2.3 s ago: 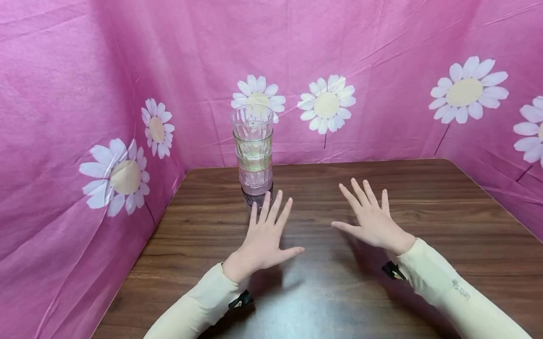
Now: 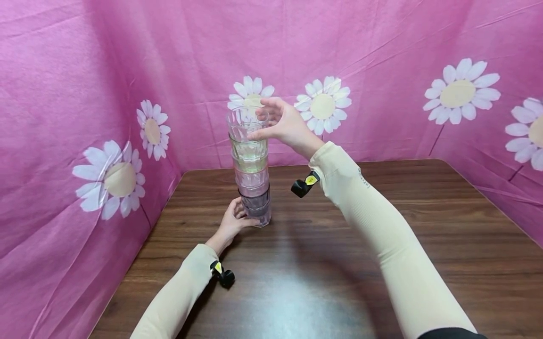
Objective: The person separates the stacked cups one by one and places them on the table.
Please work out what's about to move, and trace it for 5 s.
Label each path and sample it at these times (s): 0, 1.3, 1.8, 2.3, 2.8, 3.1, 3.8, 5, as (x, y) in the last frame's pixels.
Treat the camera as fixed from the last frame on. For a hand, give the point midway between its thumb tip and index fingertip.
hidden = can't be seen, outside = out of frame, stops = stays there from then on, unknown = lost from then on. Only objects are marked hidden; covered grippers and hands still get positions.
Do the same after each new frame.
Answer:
clear ribbed cup: (248, 124) (266, 99) (293, 107) (306, 130) (315, 150) (322, 158) (345, 169) (396, 179)
right hand: (259, 116) (282, 83) (309, 92) (320, 119) (328, 142) (335, 152) (358, 163) (411, 173)

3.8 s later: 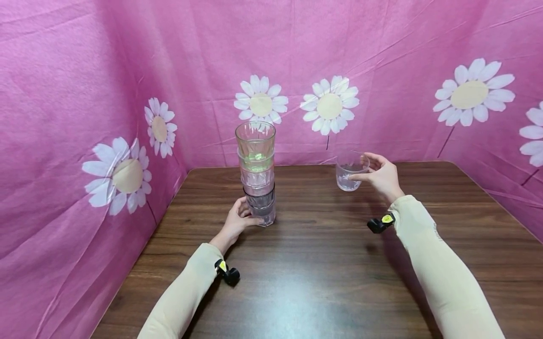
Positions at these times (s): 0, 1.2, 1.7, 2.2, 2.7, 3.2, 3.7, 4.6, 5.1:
clear ribbed cup: (351, 170) (402, 181) (421, 180) (427, 182) (432, 183) stops
right hand: (364, 164) (419, 175) (446, 179) unknown

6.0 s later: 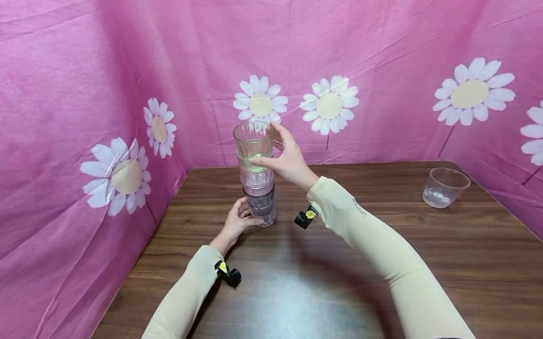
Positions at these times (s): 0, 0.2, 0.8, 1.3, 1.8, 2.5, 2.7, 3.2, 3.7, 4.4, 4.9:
green translucent cup: (254, 146) (254, 145) (255, 140) (260, 129) (273, 121) (300, 128) (306, 135) (315, 153) (324, 167) (349, 182) (369, 187)
right hand: (267, 139) (267, 137) (267, 131) (273, 120) (286, 112) (314, 120) (319, 126) (329, 145) (338, 163) (361, 178) (383, 183)

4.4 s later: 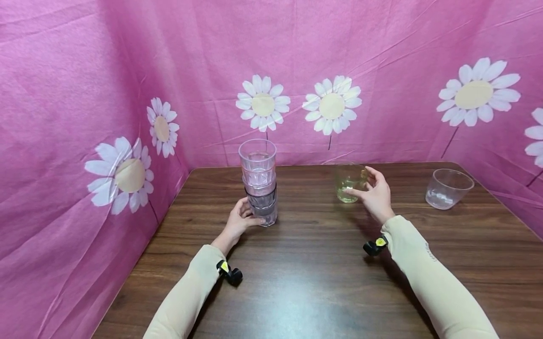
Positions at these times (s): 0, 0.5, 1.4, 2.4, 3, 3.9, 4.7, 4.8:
green translucent cup: (351, 183) (371, 188) (402, 192) stops
right hand: (364, 179) (385, 184) (419, 188) (426, 189) (421, 171) (362, 157) (300, 154) (292, 152)

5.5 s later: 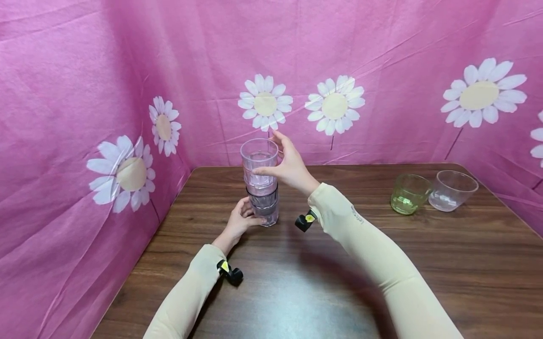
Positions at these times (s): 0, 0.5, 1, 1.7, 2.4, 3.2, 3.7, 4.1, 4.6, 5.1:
pale lilac faceted cup: (260, 162) (259, 161) (261, 156) (263, 148) (278, 136) (303, 144) (312, 157) (317, 169) (322, 180) (332, 188)
right hand: (269, 149) (267, 153) (267, 146) (271, 137) (288, 127) (313, 134) (322, 148) (327, 162) (333, 174) (342, 182)

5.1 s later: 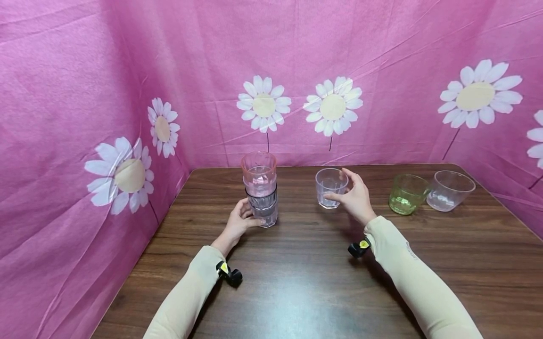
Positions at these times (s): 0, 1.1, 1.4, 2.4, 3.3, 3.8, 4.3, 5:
pale lilac faceted cup: (331, 188) (354, 194) (359, 194) stops
right hand: (341, 182) (365, 189) (369, 190) (376, 187) (355, 167) (333, 161) (301, 165) (270, 167)

